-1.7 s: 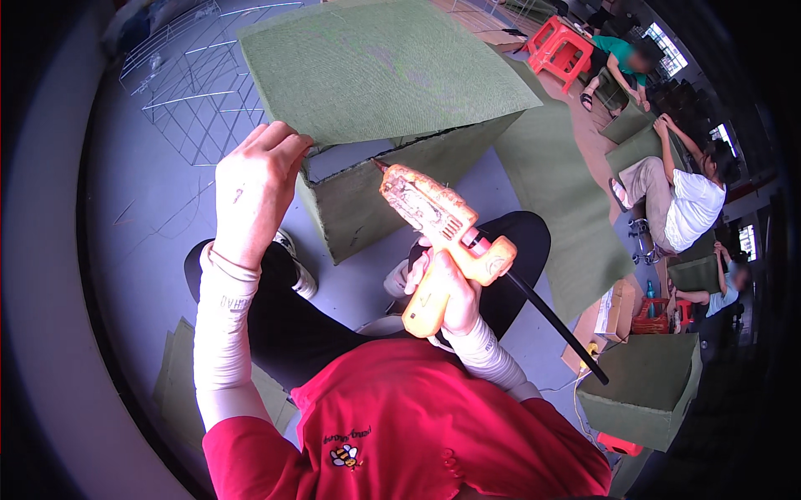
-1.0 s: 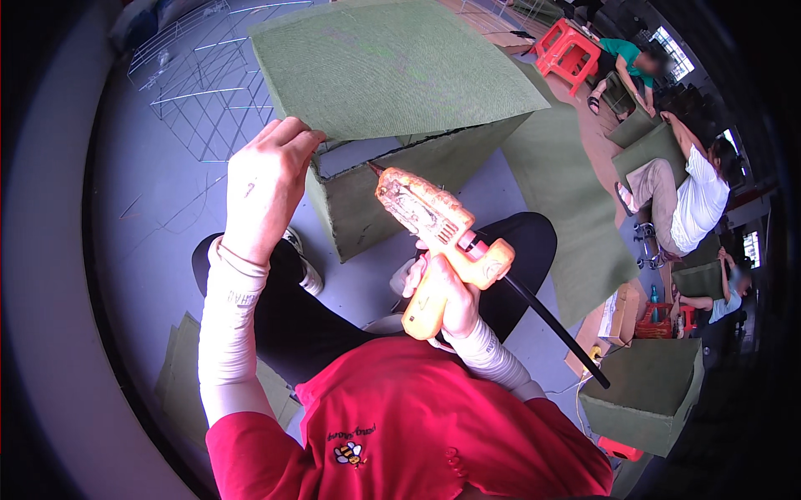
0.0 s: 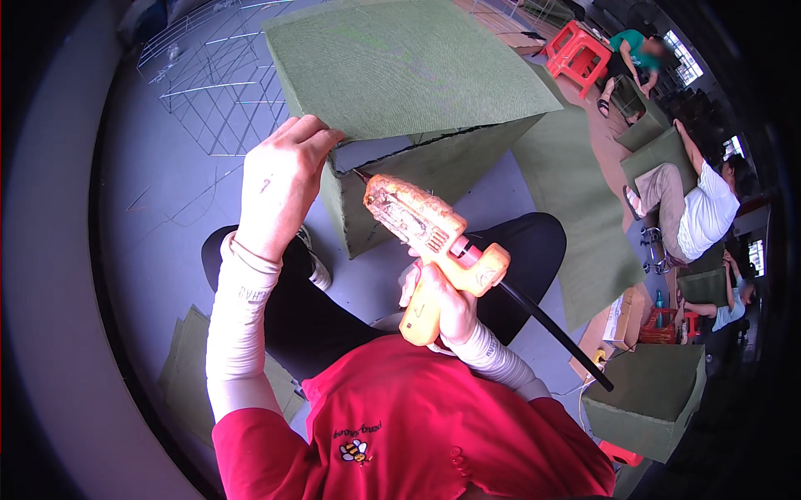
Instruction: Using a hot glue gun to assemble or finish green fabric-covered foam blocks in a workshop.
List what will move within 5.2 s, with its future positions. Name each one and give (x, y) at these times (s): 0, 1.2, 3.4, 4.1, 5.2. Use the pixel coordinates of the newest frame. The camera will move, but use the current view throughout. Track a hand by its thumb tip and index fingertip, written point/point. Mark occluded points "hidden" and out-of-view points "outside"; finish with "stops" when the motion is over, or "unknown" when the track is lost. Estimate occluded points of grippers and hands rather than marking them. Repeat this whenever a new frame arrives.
orange hot glue gun: (434, 240) (438, 235) (419, 223) (452, 218) (513, 290)
green fabric-covered box: (400, 102) (396, 97) (390, 90) (396, 103) (421, 136)
left hand: (326, 145)/(335, 136) (324, 141)/(333, 131) (315, 124)/(328, 114) (317, 145)/(327, 135) (301, 182)/(310, 172)
right hand: (422, 267)/(416, 251) (429, 259)/(417, 242) (403, 244)/(396, 232) (440, 232)/(433, 220) (527, 292)/(517, 280)

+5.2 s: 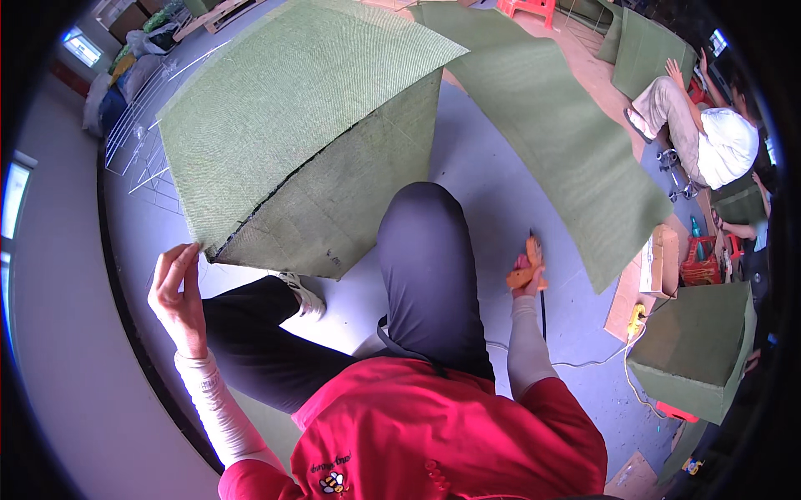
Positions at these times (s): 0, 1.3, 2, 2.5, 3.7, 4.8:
orange hot glue gun: (529, 265) (445, 303) hidden hidden hidden hidden
green fabric-covered box: (313, 144) (257, 150) (306, 134) (309, 140) (303, 135) (303, 135)
left hand: (193, 257)/(195, 245) (156, 197)/(168, 194) (161, 110)/(161, 112) (159, 108)/(156, 110) (142, 121)/(142, 117) (233, 290)/(226, 266)
right hand: (544, 266)/(530, 254) (405, 168)/(397, 135) (376, 200)/(372, 162) (353, 218)/(344, 183) (263, 288)/(225, 264) (310, 243)/(294, 178)

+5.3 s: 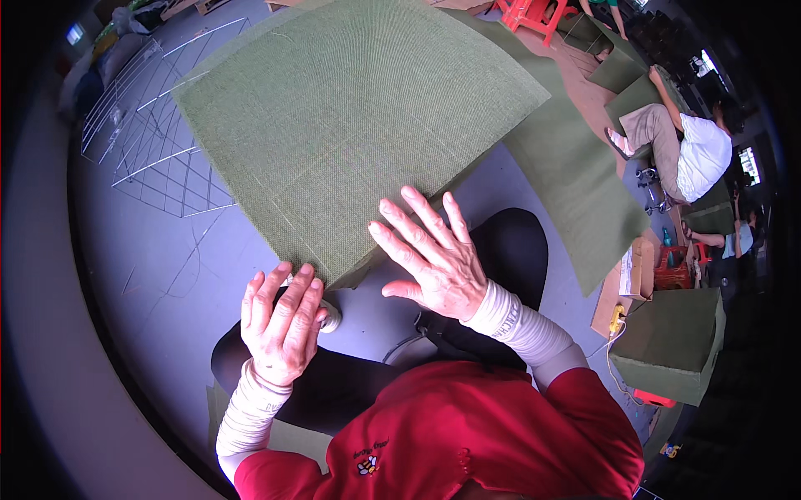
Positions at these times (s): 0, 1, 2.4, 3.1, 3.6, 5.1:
left hand: (323, 305)/(316, 279) (304, 300)/(283, 271) (358, 296)/(351, 261) (347, 291)/(352, 258) (356, 292)/(352, 265) (331, 296)/(332, 268)
right hand: (385, 293)/(375, 225) (366, 314)/(367, 252) (450, 196)/(495, 132) (417, 241)/(436, 162) (381, 295)/(377, 224) (496, 144)/(528, 102)

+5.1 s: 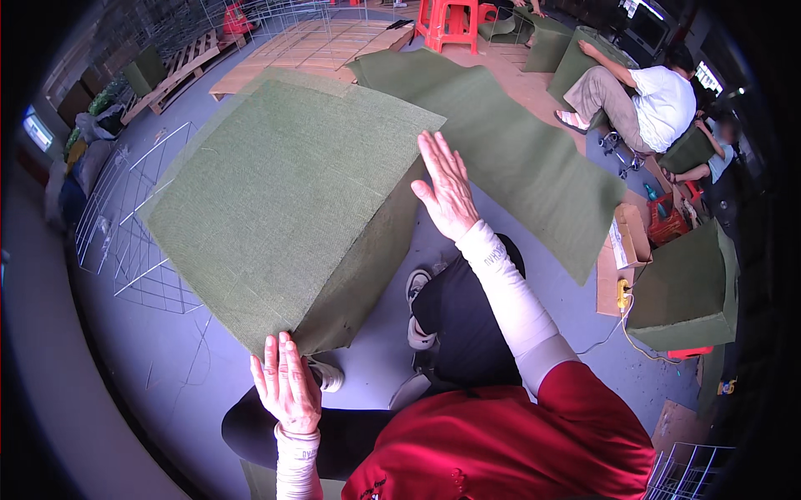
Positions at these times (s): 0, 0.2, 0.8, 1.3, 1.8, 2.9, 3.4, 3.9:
right hand: (404, 186)/(424, 134) (410, 178)/(429, 129) (390, 170)/(398, 122) (356, 286)/(332, 195) (329, 390)/(275, 331) unknown

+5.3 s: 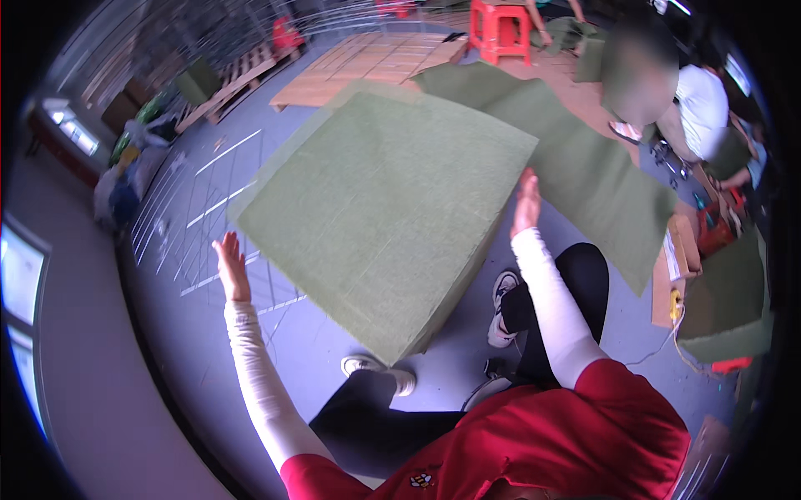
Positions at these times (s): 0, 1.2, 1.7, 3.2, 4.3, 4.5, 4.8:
orange hot glue gun: hidden hidden hidden hidden (584, 322) (564, 326) (568, 328)
green fabric-covered box: (386, 215) (368, 219) (374, 228) stops
left hand: (213, 245)/(228, 235) (261, 384)/(262, 345) (292, 388)/(244, 343) (317, 375)/(322, 376) (254, 379)/(244, 372) (232, 386)/(233, 385) (239, 364)/(254, 388)
right hand: (536, 183)/(530, 176) (401, 93)/(382, 105) (531, 138)/(486, 119) (454, 278)/(446, 226) (601, 289)/(595, 298) (569, 332)/(558, 339) (551, 330)/(555, 347)

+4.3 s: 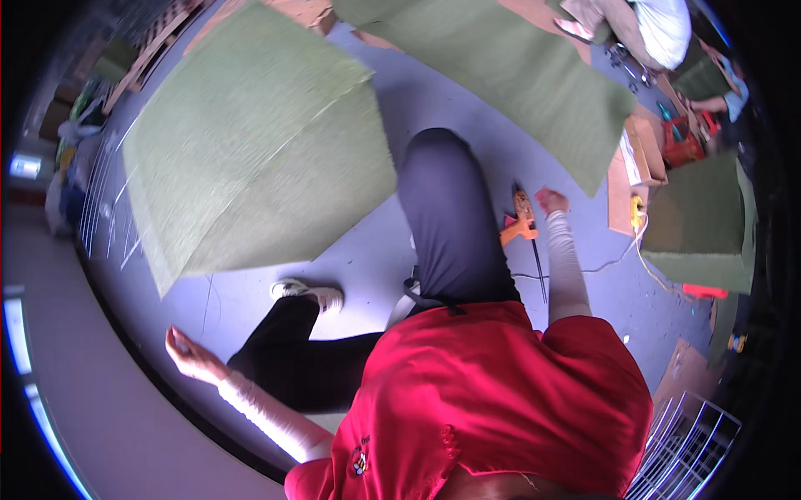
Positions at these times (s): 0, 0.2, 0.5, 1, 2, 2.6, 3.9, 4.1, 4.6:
orange hot glue gun: (523, 220) (504, 224) (508, 227) (567, 182) (456, 160) (449, 156) stops
left hand: (174, 335)/(167, 331) (161, 348)/(166, 346) (161, 325)/(182, 343) (161, 314)/(159, 312) (245, 201)/(240, 182) (257, 172)/(252, 161) (262, 152)/(257, 144) (262, 153)/(257, 145) (266, 161)/(261, 151)
right hand: (539, 184)/(534, 194) (512, 231)/(500, 239) (488, 230)/(497, 248) (548, 196)/(558, 191) (444, 196)/(432, 159) (439, 185)/(430, 154) (434, 182)/(432, 163) stops

